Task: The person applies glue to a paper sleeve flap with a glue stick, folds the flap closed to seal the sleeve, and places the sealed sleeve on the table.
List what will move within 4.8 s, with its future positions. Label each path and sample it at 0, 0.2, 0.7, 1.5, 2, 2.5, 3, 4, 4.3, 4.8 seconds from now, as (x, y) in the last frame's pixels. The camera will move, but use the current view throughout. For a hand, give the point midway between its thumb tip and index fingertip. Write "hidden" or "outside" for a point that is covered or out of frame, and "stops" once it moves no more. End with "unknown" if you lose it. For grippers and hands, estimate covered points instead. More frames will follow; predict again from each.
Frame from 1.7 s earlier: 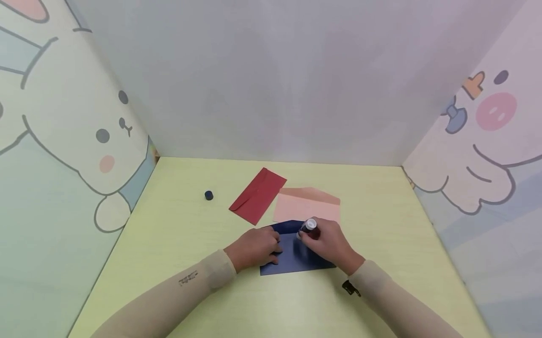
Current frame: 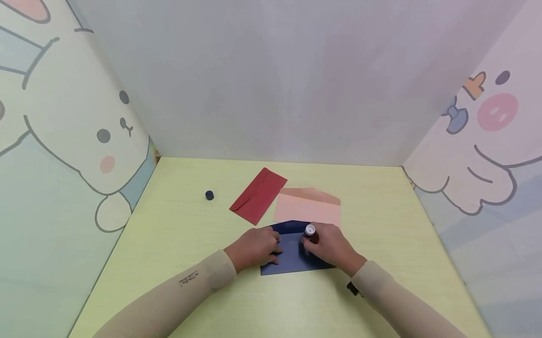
glue stick: (310, 234) (315, 225) (292, 233) (310, 234) (315, 231) (302, 230) (294, 236) (313, 233) (322, 229) (373, 231)
right hand: (309, 243) (312, 235) (290, 244) (309, 244) (313, 239) (298, 240) (292, 246) (310, 242) (322, 233) (371, 233)

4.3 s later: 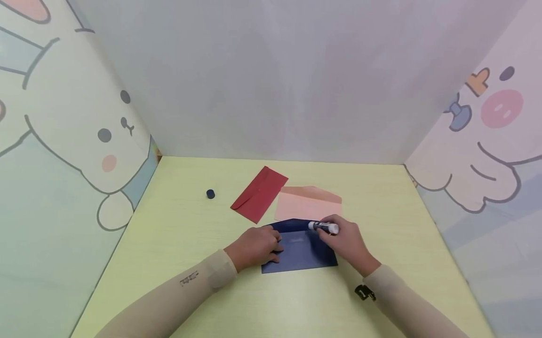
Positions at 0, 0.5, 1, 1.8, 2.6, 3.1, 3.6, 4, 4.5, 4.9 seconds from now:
glue stick: (324, 227) (374, 229) (363, 227) (362, 229) (356, 226) stops
navy blue envelope: (296, 249) (297, 249) (296, 241) stops
left hand: (281, 262) (282, 261) (286, 240) (284, 239) (298, 236) (283, 228) (284, 228) (295, 231) (298, 234) (288, 231)
right hand: (323, 231) (372, 231) (361, 229) (360, 230) (355, 228) stops

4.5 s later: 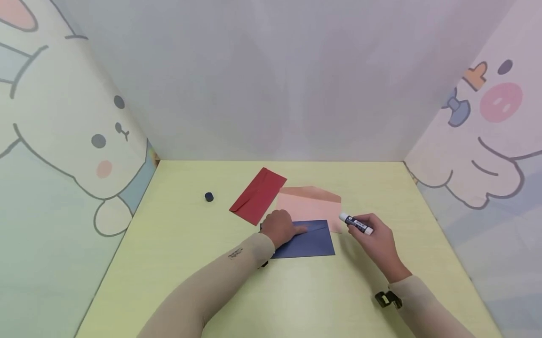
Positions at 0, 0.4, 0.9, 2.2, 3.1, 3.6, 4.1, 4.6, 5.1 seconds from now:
left hand: (298, 235) (288, 233) (287, 233) (289, 231) (291, 230) (304, 235) (299, 234) (287, 233) (287, 231)

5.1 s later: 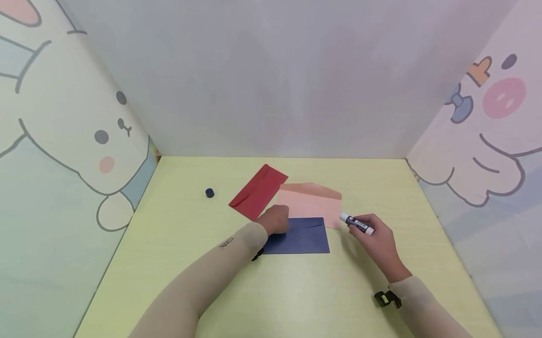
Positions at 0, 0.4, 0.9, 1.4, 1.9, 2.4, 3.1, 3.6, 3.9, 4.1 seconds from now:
glue stick: (357, 223) (356, 223) (357, 223) (358, 224) (358, 224) (361, 226) (371, 230) (364, 225) (357, 222) (356, 221)
navy blue envelope: (291, 236) (291, 235) (290, 236) (269, 217) (254, 215) stops
pink envelope: (309, 205) (309, 205) (309, 205) (309, 205) (309, 205) (309, 205) (324, 198) (304, 226) (303, 235) (303, 236)
left hand: (287, 227) (287, 227) (288, 225) (266, 206) (248, 198) (277, 187) (301, 180) (280, 211) (275, 223) (278, 222)
right hand: (355, 226) (354, 224) (355, 225) (355, 225) (355, 226) (358, 227) (368, 230) (361, 226) (354, 224) (352, 222)

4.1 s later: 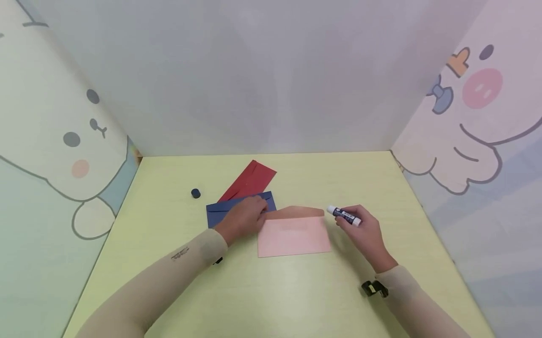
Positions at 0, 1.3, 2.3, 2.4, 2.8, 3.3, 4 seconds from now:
glue stick: (344, 215) (290, 223) (309, 218) (308, 215) (288, 222) (292, 222) (305, 220)
pink envelope: (293, 233) (286, 236) (288, 234) (288, 234) (283, 238) (283, 237) (286, 234)
left hand: (267, 220) (273, 244) stops
right hand: (341, 216) (283, 226) (307, 227) (304, 223) (283, 227) (281, 227) (304, 230)

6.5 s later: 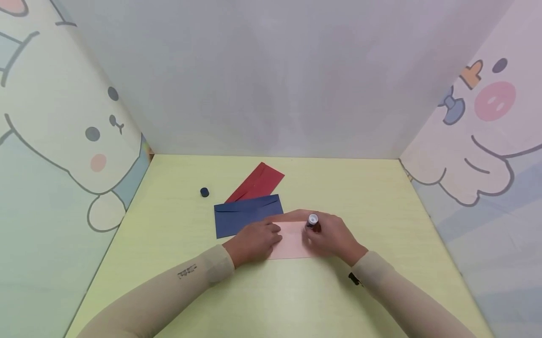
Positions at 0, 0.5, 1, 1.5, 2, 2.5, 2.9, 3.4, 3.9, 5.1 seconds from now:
glue stick: (313, 223) (315, 214) (293, 223) (298, 224) (311, 223) (327, 217) (355, 220) (362, 223) (367, 220) (375, 223)
left hand: (278, 246) (278, 246) (278, 245) (277, 245) (277, 245) (277, 246) (282, 232) (289, 230) (296, 231) (290, 227)
right hand: (310, 232) (312, 223) (290, 231) (291, 228) (310, 232) (323, 224) (351, 222) (358, 223) (363, 219) (371, 222)

